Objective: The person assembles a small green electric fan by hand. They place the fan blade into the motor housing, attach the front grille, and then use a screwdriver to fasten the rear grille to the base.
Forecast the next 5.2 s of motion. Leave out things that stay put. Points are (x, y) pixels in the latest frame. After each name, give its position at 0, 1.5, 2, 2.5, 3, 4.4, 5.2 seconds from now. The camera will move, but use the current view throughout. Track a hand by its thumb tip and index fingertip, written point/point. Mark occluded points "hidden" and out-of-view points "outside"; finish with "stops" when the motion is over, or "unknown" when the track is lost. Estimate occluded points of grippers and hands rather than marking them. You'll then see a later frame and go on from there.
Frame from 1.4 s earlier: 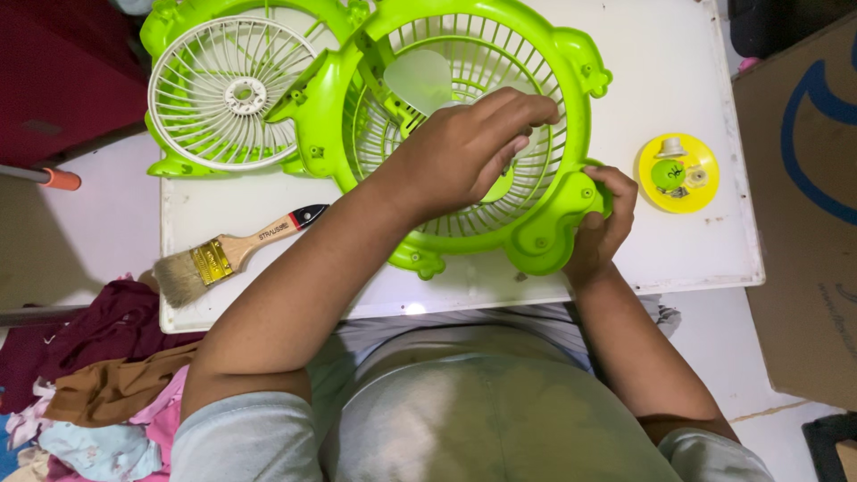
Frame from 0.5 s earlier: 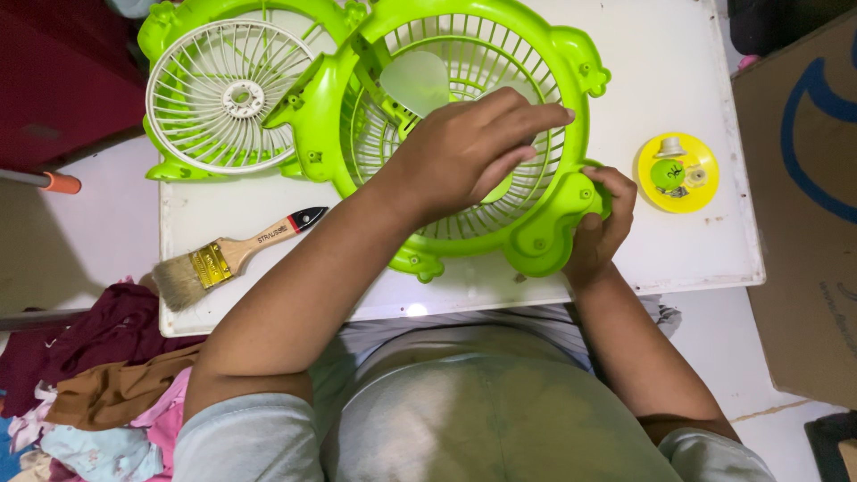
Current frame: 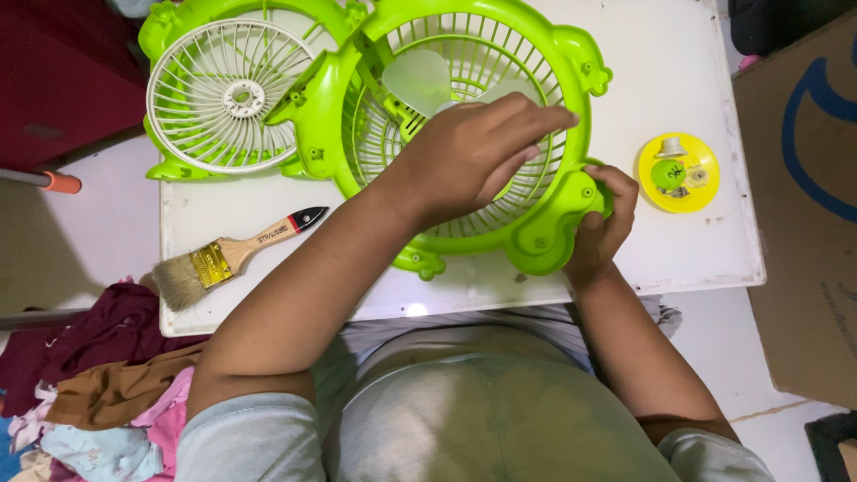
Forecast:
left hand: (535, 157)/(569, 119) (543, 167)/(560, 128) (542, 175)/(555, 133) (532, 164)/(561, 134) (517, 159)/(558, 130) (528, 167)/(558, 130) (543, 167)/(546, 132)

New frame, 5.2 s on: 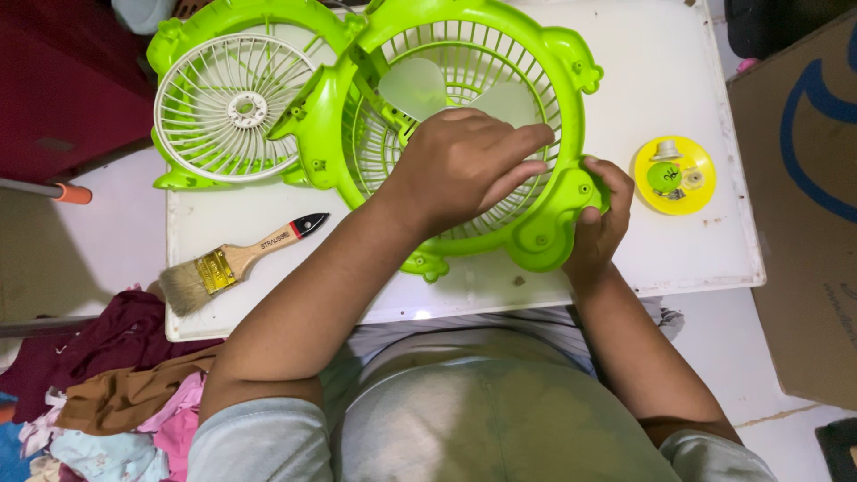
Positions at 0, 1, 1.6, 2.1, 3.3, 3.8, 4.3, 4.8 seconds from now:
left hand: (540, 170)/(542, 136) (515, 177)/(552, 126) (527, 160)/(557, 112) (540, 170)/(551, 131) (536, 175)/(540, 147) (542, 173)/(554, 135) (536, 167)/(559, 135) (557, 221)/(601, 190)
right hand: (593, 214)/(592, 165) (593, 212)/(591, 166) (590, 213)/(590, 166) (591, 211)/(590, 166) (591, 211)/(591, 165) (592, 210)/(592, 166) (590, 188)/(601, 157) (560, 206)/(570, 179)

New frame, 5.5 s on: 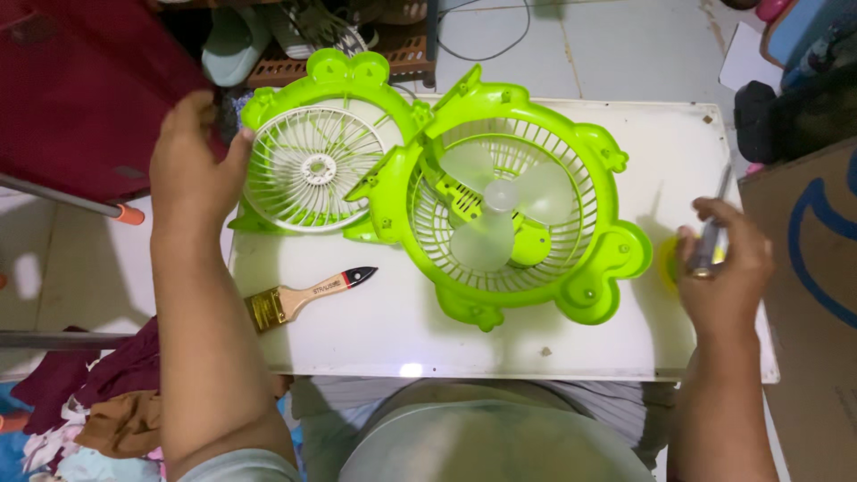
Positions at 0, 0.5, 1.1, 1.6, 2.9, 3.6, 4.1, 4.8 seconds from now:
green frog-shaped front frame: (332, 153) (332, 153) (332, 153) (332, 153) (246, 110) (509, 182) (516, 173) (516, 173)
round white grille: (319, 169) (317, 167) (288, 163) (398, 98) (698, 142) (643, 147) (553, 162) (209, 96)
small screwdriver: (711, 230) (643, 209) hidden hidden hidden hidden hidden hidden
left hand: (247, 132)/(206, 91) (254, 164)/(240, 159) (203, 145)/(201, 149) (264, 59)/(266, 61) (125, 149)/(119, 141) (407, 156)/(405, 143) (431, 153)/(423, 81) (166, 136)/(104, 84)
right hand: (689, 225)/(701, 206) (624, 266)/(625, 234) (684, 228)/(679, 208) (614, 186)/(620, 110) (757, 194)/(767, 171) (711, 199)/(716, 166) (620, 202)/(622, 162) (622, 251)/(627, 199)

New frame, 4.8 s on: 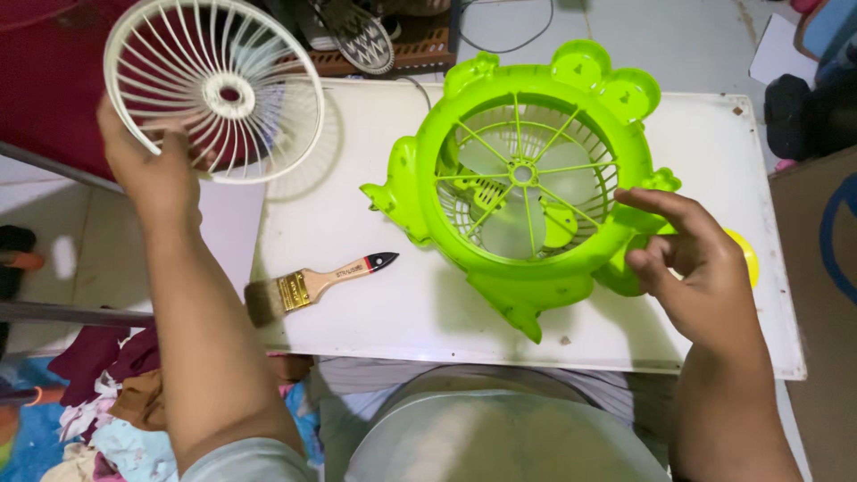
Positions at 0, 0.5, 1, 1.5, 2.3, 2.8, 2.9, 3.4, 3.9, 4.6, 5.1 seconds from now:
green fan rear housing with blades: (525, 198) (525, 198) (533, 193) (531, 194) (523, 195) (514, 189) (513, 190) (524, 197) (544, 182) (550, 188) (541, 194)
green frog-shaped front frame: (524, 174) (524, 174) (527, 175) (532, 173) (742, 85) (797, 74) (796, 81) (751, 97) (590, 130) (566, 166) (558, 177)
round white grille: (225, 94) (323, 162) stops
left hand: (183, 133)/(125, 83) (261, 167)/(241, 151) (413, 167)/(408, 126) (431, 268)/(419, 202) (436, 374)/(461, 316) (428, 159)/(409, 86) (438, 148)/(413, 77) (421, 216)/(411, 156) (454, 266)/(436, 186) (462, 281)/(447, 203) (451, 276)/(414, 193)
right hand: (632, 249)/(638, 197) (621, 280)/(640, 248) (594, 322)/(610, 275) (516, 310)/(508, 254) outside/(847, 190) outside outside outside (719, 224)/(685, 197) (634, 291)/(568, 299) (735, 269)/(713, 259)

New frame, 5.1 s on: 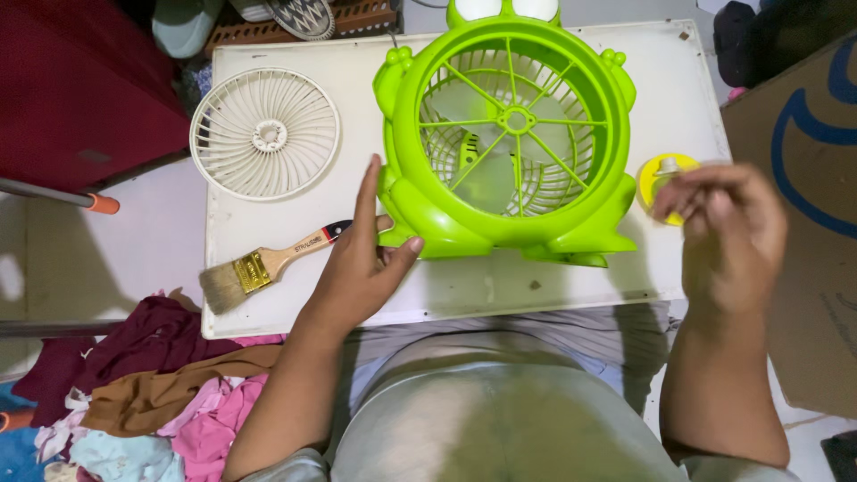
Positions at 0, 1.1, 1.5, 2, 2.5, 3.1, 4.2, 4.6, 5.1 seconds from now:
left hand: (420, 242)/(370, 157) (425, 251)/(367, 161) (415, 238)/(376, 160) (410, 236)/(377, 165) (407, 238)/(379, 167) (407, 236)/(380, 165) (384, 201)/(388, 152) (402, 258)/(384, 148) (409, 258)/(388, 147)
right hand: (708, 202)/(685, 194) (597, 259)/(621, 168) (591, 266)/(617, 201) (582, 276)/(612, 214) (607, 278)/(626, 208) (640, 75)/(626, 73) (629, 82)/(620, 88) stops

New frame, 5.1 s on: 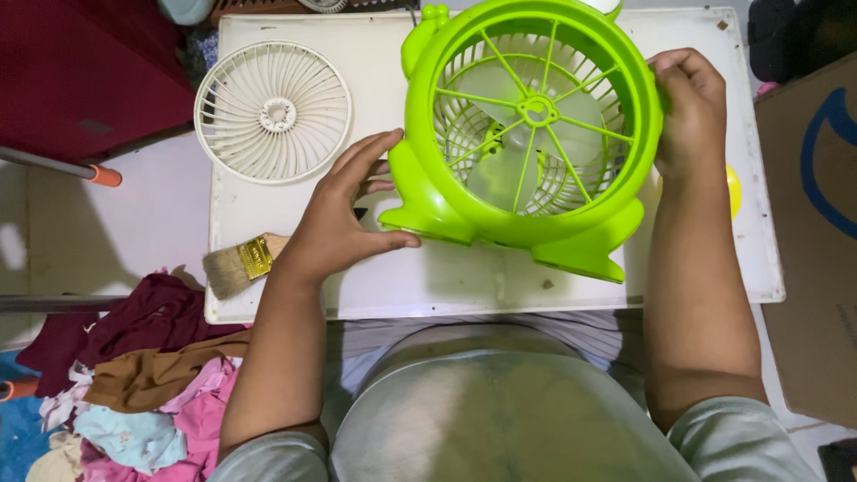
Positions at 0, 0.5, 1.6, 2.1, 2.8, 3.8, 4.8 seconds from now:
green fan rear housing with blades: (528, 131) (528, 126) (525, 128) (516, 132) (495, 124) (556, 67) (443, 61)
green frog-shaped front frame: (537, 110) (536, 107) (533, 108) (521, 114) (492, 103) (478, 30) (324, 93)
left hand: (418, 248)/(400, 132) (420, 242)/(402, 136) (373, 77)/(352, 30) (412, 37)/outside (567, 224)/(622, 158) (491, 87)/outside (338, 111)/(324, 43)
right hand: (663, 64)/(652, 68) (655, 50)/(648, 55) (671, 70)/(642, 80) (689, 84)/(645, 82) (660, 122)/(647, 112) (691, 152)/(686, 133) (627, 128)/(636, 99)

